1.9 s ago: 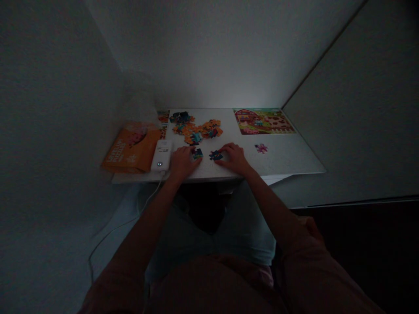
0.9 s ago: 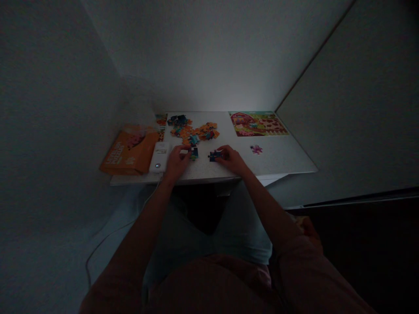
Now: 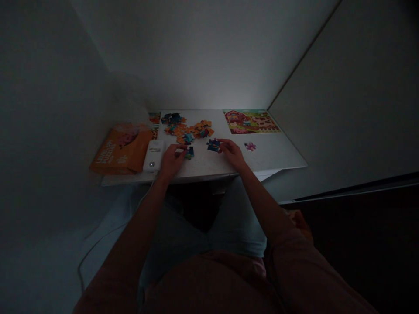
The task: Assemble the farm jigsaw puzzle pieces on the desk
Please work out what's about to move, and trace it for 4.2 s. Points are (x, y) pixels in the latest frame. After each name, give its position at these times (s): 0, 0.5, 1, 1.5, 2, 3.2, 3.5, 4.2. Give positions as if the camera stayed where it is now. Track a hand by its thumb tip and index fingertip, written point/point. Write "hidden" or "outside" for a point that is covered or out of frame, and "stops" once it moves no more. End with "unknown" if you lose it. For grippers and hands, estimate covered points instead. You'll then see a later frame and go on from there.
teal and red puzzle piece: hidden hidden hidden hidden (204, 135) (197, 149) (211, 147) (226, 146)
left hand: (186, 151)/(185, 148) (187, 151)/(185, 148) (193, 157)/(189, 149) (195, 159)/(193, 150) (195, 154)/(191, 144) (184, 146)/(181, 141) (183, 146)/(182, 144) (189, 154)/(184, 143)
right hand: (219, 145)/(216, 141) (225, 146)/(225, 139) (247, 150)/(254, 141) (220, 143)/(222, 132) (206, 133)/(207, 134) (194, 147)/(193, 144) (207, 144)/(208, 144) (222, 151)/(223, 140)

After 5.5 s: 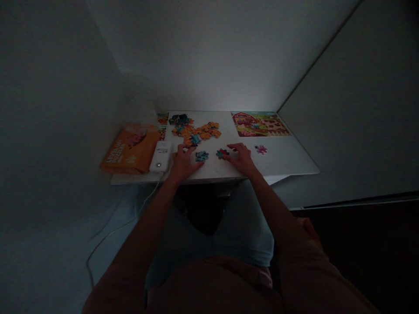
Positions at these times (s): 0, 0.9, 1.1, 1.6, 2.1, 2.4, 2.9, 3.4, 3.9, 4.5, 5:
tan and green puzzle piece: hidden (231, 129) (222, 138) (211, 160) stops
dark puzzle piece with red figure: hidden hidden hidden hidden (208, 129) (199, 149) stops
dark blue puzzle piece: hidden hidden hidden hidden hidden (206, 146) (225, 139) (232, 141) (231, 141) (225, 146) (224, 147)
right hand: (223, 155)/(227, 147) (235, 127)/(232, 136) (226, 137)/(227, 146) (203, 140)/(206, 133) (209, 127)/(210, 133) (204, 150)/(207, 153) (225, 138)/(229, 146) (234, 143)/(236, 136) (230, 148)/(234, 139) (225, 152)/(228, 142) (224, 153)/(229, 144)

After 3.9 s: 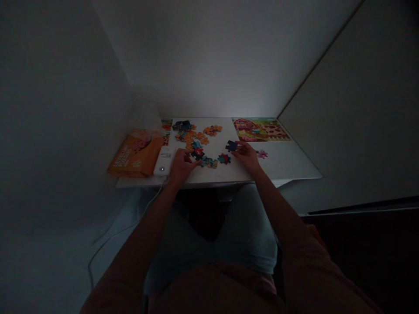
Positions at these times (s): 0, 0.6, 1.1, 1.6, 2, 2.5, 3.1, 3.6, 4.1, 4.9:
dark blue puzzle piece: (232, 146) (226, 150) (226, 152) (224, 153) (222, 159) stops
dark purple puzzle piece: hidden hidden hidden hidden hidden (213, 139) (218, 141) (231, 148) stops
left hand: (200, 162)/(191, 153) (201, 162)/(192, 153) (201, 163)/(192, 153) (201, 163)/(193, 153) (202, 163)/(196, 153) (204, 165)/(198, 154) (203, 161)/(197, 154) (197, 151)/(190, 144) (197, 148)/(192, 144) (198, 152)/(195, 140)
right hand: (231, 153)/(235, 143) (227, 157)/(229, 147) (226, 158)/(231, 149) (225, 159)/(227, 149) (227, 154)/(230, 147) (210, 143)/(208, 139) (216, 143)/(217, 141) (232, 152)/(232, 146) (234, 151)/(234, 147) (234, 152)/(236, 149)

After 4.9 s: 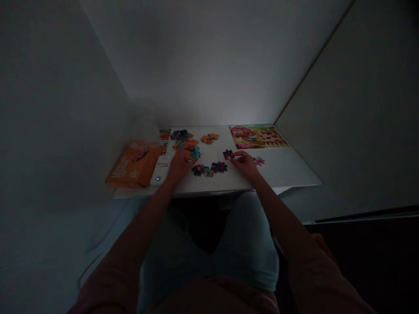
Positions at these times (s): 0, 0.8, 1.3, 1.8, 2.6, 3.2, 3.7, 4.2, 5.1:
dark purple puzzle piece: (228, 154) (226, 157) (226, 157) (226, 157) (214, 166) (219, 167) stops
turquoise puzzle piece: (194, 153) (194, 163) (194, 163) (194, 162) (200, 167) (258, 155) (257, 161) stops
left hand: (195, 161)/(191, 149) (194, 172)/(192, 158) (195, 171)/(191, 160) (194, 170)/(190, 160) (198, 173)/(198, 165) (198, 168)/(194, 162) (193, 160)/(186, 153) unknown
right hand: (230, 160)/(232, 157) (228, 163)/(230, 158) (228, 162)/(230, 158) (228, 161)/(231, 156) (205, 172)/(202, 160) (256, 160)/(258, 156) (260, 166)/(259, 159) (260, 165)/(260, 158) (260, 165)/(263, 159)

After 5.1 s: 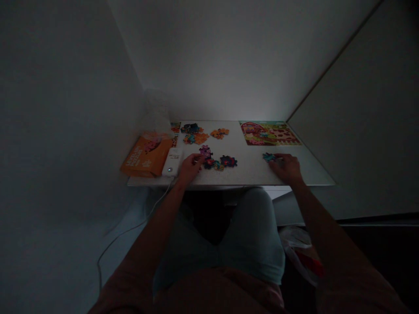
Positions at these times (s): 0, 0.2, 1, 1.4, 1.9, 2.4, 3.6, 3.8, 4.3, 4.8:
pink and purple puzzle piece: (205, 150) (205, 150) (204, 148) (202, 147) (228, 158) (236, 154) (227, 161) stops
pink and purple puzzle piece: (206, 157) (208, 158) hidden hidden (219, 158) (208, 158) (210, 161) stops
left hand: (205, 156)/(203, 157) (205, 158)/(204, 157) (207, 153)/(201, 149) (205, 153)/(201, 150) (219, 158)/(213, 155) (207, 153)/(205, 155) (209, 166)/(207, 156) (209, 166)/(206, 157) (208, 158)/(204, 149) (216, 144)/(218, 136)
right hand: (271, 162)/(274, 156) (271, 162)/(274, 157) (270, 162)/(274, 157) (271, 161)/(274, 156) (232, 158)/(232, 158) (243, 152)/(241, 159) (223, 144)/(226, 138) (216, 140)/(222, 133) (223, 140)/(227, 136) (223, 143)/(226, 137)

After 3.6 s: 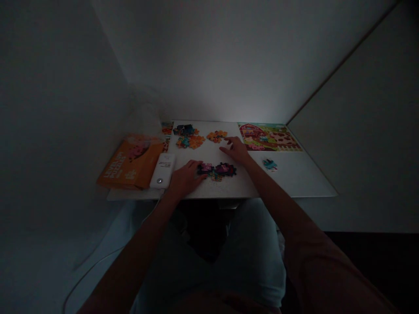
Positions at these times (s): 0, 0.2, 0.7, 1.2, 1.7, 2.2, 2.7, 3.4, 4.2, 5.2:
white power bank: (163, 170) (163, 170) (163, 170) (163, 170) (163, 170) (163, 170) (163, 170) (167, 165) (133, 152) (127, 157)
orange puzzle box: (132, 162) (132, 162) (132, 162) (132, 162) (132, 162) (132, 162) (132, 162) (132, 162) (147, 166) (139, 159)
left hand: (205, 175)/(203, 163) (205, 175)/(202, 164) (204, 165)/(199, 155) (212, 148)/(215, 140) (212, 142)/(214, 132) (207, 153)/(218, 146) (213, 143)/(213, 141) (173, 172)/(160, 163) (144, 159)/(126, 155) (204, 148)/(199, 135)
right hand: (220, 149)/(223, 142) (212, 143)/(219, 136) (220, 144)/(225, 139) (220, 147)/(223, 141) (224, 139)/(225, 134) stops

